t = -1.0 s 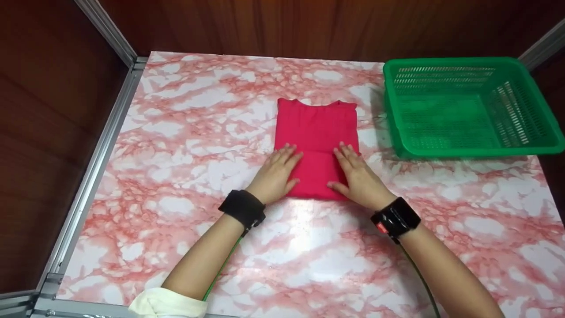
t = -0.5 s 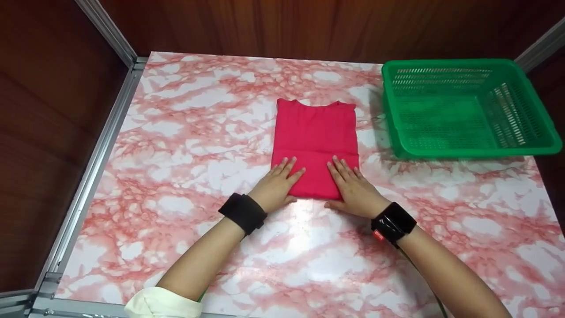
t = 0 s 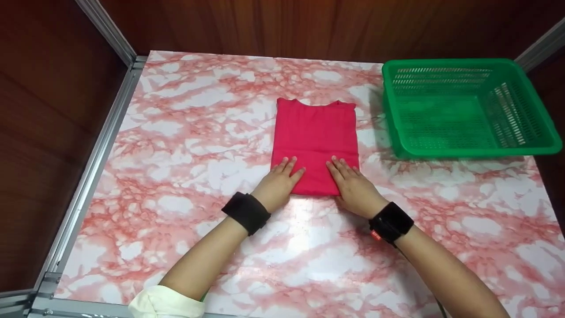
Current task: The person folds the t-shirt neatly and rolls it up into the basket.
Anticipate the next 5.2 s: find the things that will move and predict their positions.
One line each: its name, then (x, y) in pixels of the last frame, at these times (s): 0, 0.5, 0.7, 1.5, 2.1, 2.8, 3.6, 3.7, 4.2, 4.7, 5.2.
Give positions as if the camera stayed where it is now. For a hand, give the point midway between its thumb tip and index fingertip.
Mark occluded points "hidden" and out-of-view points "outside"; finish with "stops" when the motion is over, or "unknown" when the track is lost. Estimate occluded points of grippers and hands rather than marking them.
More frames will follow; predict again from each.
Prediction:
red t-shirt: (315, 148) (315, 147) (315, 148) (315, 165) (316, 181) (319, 176) (316, 168) (316, 167) (315, 165) (316, 168) (319, 173)
left hand: (302, 177) (297, 170) (295, 173) (291, 193) (290, 208) (292, 161) (287, 146) (287, 146) (276, 144) (280, 152) (285, 154)
right hand: (336, 176) (341, 173) (343, 176) (350, 194) (358, 208) (357, 166) (351, 149) (351, 148) (361, 152) stops

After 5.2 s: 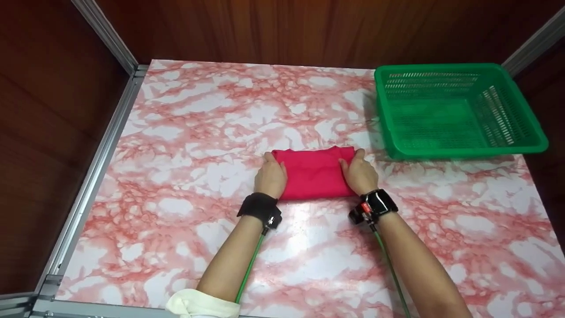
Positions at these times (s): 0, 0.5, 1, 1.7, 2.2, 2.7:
red t-shirt: (315, 174) (340, 174) (406, 145) (451, 119) (460, 118) (447, 127)
left hand: (282, 157) (303, 152) (362, 120) (410, 100) (426, 100) (421, 106)
right hand: (354, 154) (386, 150) (461, 119) (505, 93) (503, 95) (477, 110)

